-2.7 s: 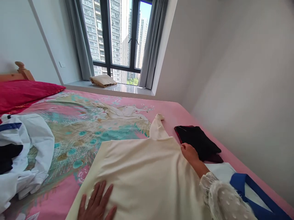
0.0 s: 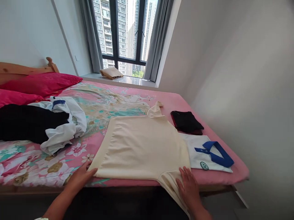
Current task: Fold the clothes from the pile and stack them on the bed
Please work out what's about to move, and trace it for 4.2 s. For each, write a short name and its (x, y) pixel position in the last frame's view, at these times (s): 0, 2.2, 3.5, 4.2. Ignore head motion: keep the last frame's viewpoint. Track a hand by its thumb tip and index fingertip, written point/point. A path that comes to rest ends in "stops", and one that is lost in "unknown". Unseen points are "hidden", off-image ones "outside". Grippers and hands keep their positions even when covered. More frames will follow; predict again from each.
cream long-sleeved top: (142, 148) (141, 156) (140, 140) (139, 140)
left hand: (95, 168)/(94, 163) (91, 171)/(101, 163) (122, 136)/(122, 131) (121, 126)/(121, 124)
right hand: (178, 179)/(181, 170) (147, 208)/(143, 199) (162, 132)/(162, 127) (158, 133)/(160, 129)

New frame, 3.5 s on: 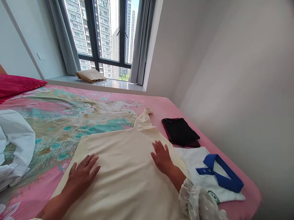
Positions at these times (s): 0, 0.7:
left hand: (96, 169)/(99, 159) (96, 150)/(97, 146)

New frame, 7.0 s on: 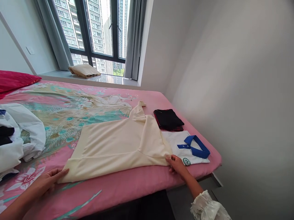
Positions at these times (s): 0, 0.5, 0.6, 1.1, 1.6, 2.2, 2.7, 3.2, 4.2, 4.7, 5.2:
cream long-sleeved top: (120, 145) (121, 145) (121, 145) (120, 148) (121, 147) (122, 144) (120, 145) (115, 167) (113, 157) (129, 150) (131, 152)
right hand: (167, 157)/(167, 159) (170, 163)/(168, 158) (171, 162)/(169, 158) (150, 161)/(147, 159) (112, 178)/(112, 166) (152, 174)/(146, 166) (166, 161)/(161, 158) (162, 198)/(152, 192) (171, 152)/(168, 150) (180, 183)/(173, 169) (179, 178)/(176, 166)

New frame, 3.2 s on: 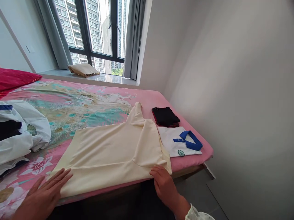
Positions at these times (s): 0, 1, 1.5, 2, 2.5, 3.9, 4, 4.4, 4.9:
cream long-sleeved top: (117, 154) (115, 147) (129, 141) (130, 144) (128, 143) (121, 152) (121, 151) (119, 149) (116, 149)
right hand: (157, 180)/(149, 175) (166, 143)/(164, 142) (173, 169)/(168, 158) (173, 166)/(171, 156) (171, 159)/(170, 159) (166, 162)/(168, 162) (164, 161)/(166, 160) (119, 159)/(114, 157) (116, 161)/(114, 161)

